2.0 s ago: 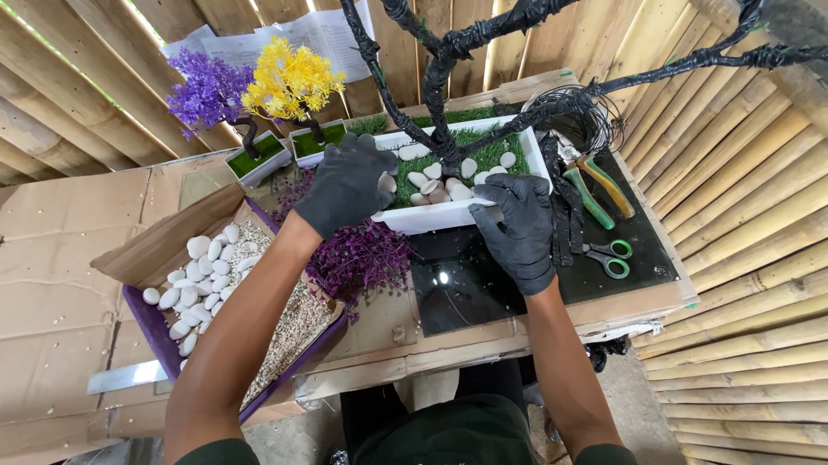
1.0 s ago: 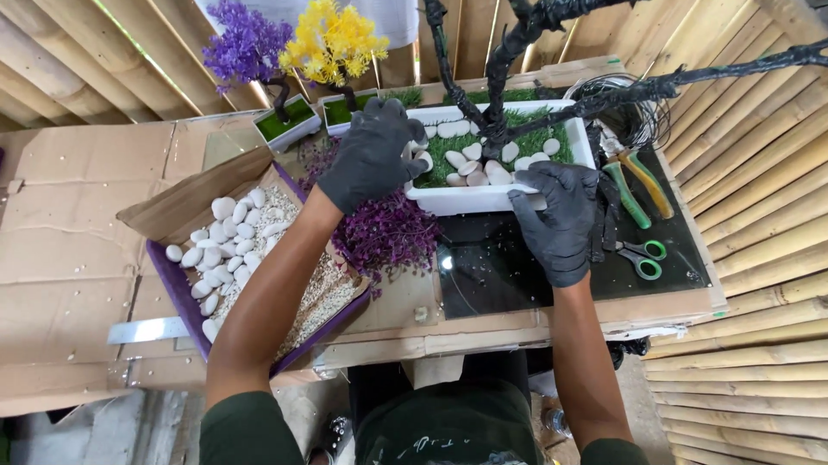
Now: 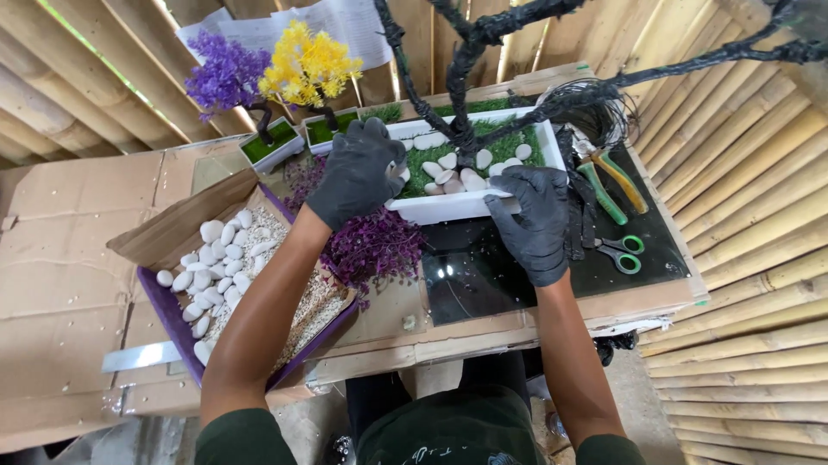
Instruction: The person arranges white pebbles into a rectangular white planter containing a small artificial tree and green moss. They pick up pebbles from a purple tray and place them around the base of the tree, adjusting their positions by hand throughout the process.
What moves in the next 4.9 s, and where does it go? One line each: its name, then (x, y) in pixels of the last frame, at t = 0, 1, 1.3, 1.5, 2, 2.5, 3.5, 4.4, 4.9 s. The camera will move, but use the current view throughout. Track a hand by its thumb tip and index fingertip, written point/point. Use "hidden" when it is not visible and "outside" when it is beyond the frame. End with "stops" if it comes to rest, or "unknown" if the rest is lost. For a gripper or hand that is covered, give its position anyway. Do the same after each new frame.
left hand: (400, 183)/(397, 160) (434, 189)/(425, 178) (428, 174)/(424, 161) (423, 146)/(424, 109) (430, 168)/(425, 160) (426, 147)/(418, 138) (444, 206)/(442, 186) stops
right hand: (487, 195)/(494, 180) (488, 191)/(494, 175) (488, 193)/(494, 177) (489, 194)/(495, 179) (488, 194)/(493, 179) (489, 192)/(495, 179) (490, 194)/(497, 178) (511, 197)/(510, 172) (497, 205)/(487, 172)

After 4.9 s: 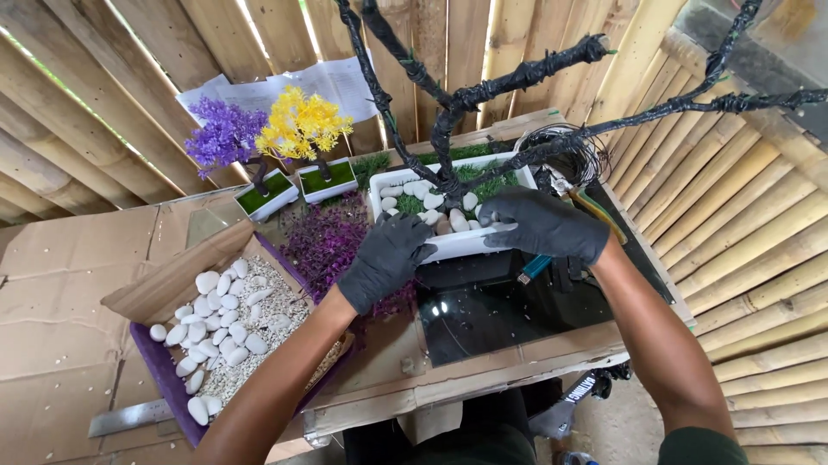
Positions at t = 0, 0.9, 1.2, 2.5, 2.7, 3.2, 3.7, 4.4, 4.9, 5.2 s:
oval white pebble: hidden hidden hidden (528, 193) (528, 197) (528, 207) (527, 218) (398, 227) stops
left hand: (429, 247)/(428, 222) (437, 251)/(432, 227) (436, 250)/(427, 232) (444, 250)/(438, 217) (441, 246)/(437, 216) (439, 240)/(419, 204) (365, 218)/(376, 198) (387, 243)/(378, 214) stops
right hand: (480, 244)/(468, 213) (492, 221)/(490, 212) (485, 227)/(490, 218) (500, 206)/(499, 187) (455, 232)/(445, 221) (484, 219)/(483, 205) (508, 228)/(521, 216) (389, 222)/(389, 214) stops

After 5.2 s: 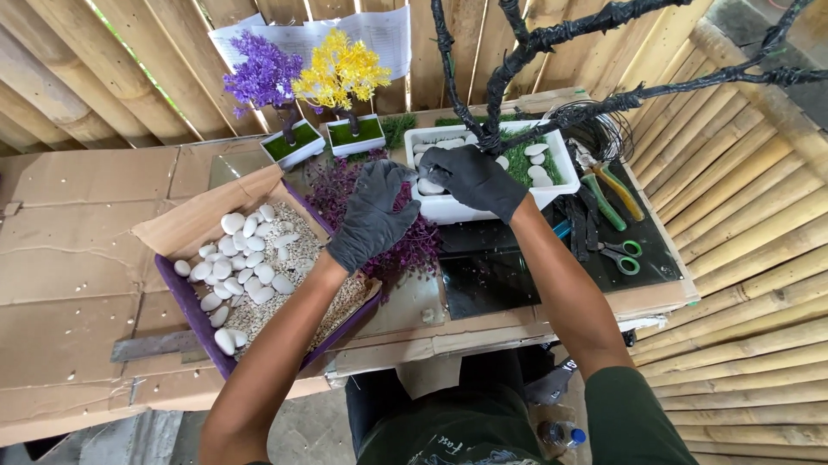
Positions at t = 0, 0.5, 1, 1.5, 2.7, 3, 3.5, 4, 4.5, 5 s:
left hand: (422, 202)/(410, 166) (423, 207)/(422, 175) (432, 206)/(427, 154) (433, 200)/(427, 164) (430, 198)/(428, 179) (442, 185)/(432, 171) (448, 162)/(440, 147) (468, 190)/(458, 176) (463, 186)/(455, 176) (458, 165)/(446, 162)
right hand: (427, 178)/(427, 169) (433, 186)/(435, 186) (435, 182)/(437, 180) (437, 177)/(429, 177) (489, 198)/(464, 181) (531, 204)/(513, 191) (542, 231)/(546, 212) (492, 210)/(495, 189) (472, 214)/(471, 173) (484, 203)/(472, 186)

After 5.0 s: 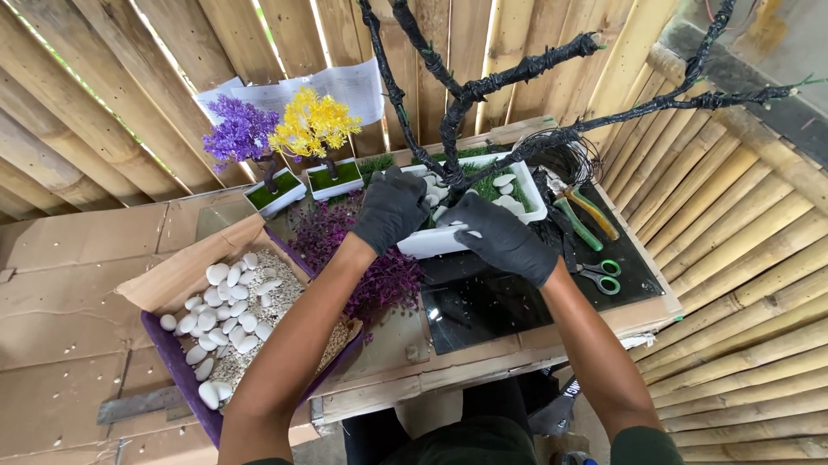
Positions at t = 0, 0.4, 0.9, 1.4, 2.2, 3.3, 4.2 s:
egg-shaped white pebble: hidden hidden hidden (469, 206) hidden (431, 220) (431, 220)
left hand: (428, 200)/(417, 197) (439, 217)/(430, 209) (447, 212)/(439, 211) (422, 207)/(420, 201) (433, 220)/(431, 217) (386, 200)/(383, 197) (225, 275)/(215, 268)
right hand: (451, 236)/(438, 221) (475, 203)/(470, 195) (451, 213)/(456, 202) (468, 201)/(470, 192) (458, 215)/(455, 206) (462, 209)/(461, 203) (485, 182)/(487, 183)

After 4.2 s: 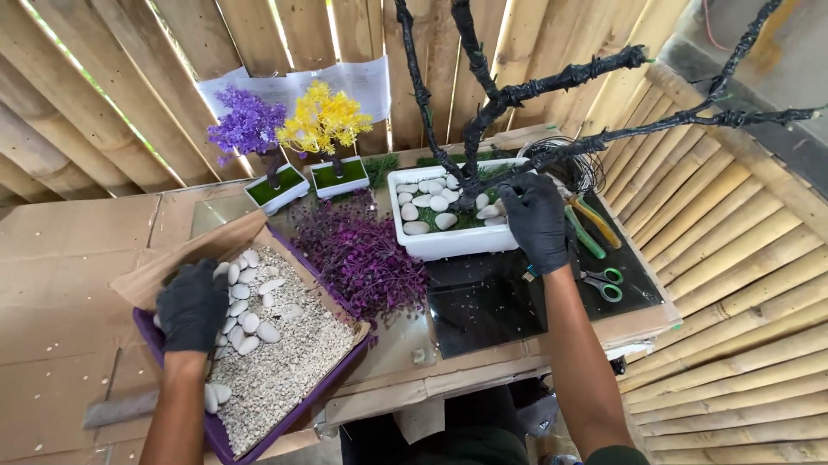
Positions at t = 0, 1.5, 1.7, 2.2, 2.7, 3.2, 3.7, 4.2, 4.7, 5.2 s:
rounded white pebble: hidden hidden hidden hidden hidden (203, 316) (180, 300) (316, 235) (370, 215) (415, 199)
left hand: (227, 269)/(215, 261) (229, 306)/(216, 281) (216, 294)/(211, 282) (175, 290)/(176, 291) (211, 327)/(196, 312) (222, 318)/(192, 311) (179, 312)/(175, 310) (330, 238)/(326, 240) (461, 216)/(452, 206) (424, 204)/(426, 197)
right hand: (504, 186)/(505, 186) (503, 191)/(503, 181) (505, 192)/(506, 182) (504, 190)/(514, 182) (505, 190)/(511, 180) (503, 189)/(499, 185) (504, 186)/(504, 188) (495, 187)/(499, 183) (499, 187)/(500, 190) (486, 202)/(489, 201)

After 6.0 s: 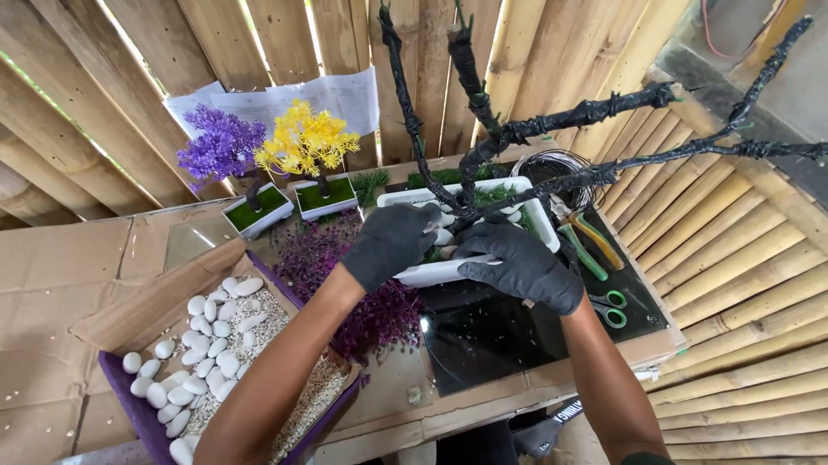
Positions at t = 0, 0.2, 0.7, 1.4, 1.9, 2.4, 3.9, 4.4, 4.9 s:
smooth off-white pebble: (449, 252) (450, 250) (451, 246) (445, 249) hidden hidden (469, 241) (461, 251) hidden
left hand: (435, 235)/(433, 214) (427, 246)/(428, 233) (412, 247)/(414, 238) (434, 249)/(434, 241) (437, 244)/(429, 234) (435, 252)/(428, 239) (440, 249)/(442, 226) (439, 264)/(446, 243) (440, 259)/(448, 237)
right hand: (459, 271)/(456, 256) (454, 273)/(447, 251) (450, 279)/(450, 258) (454, 267)/(446, 238) (454, 265)/(446, 252) (451, 266)/(443, 252) (469, 244)/(476, 231) (470, 266)/(465, 246) (467, 273)/(460, 253)

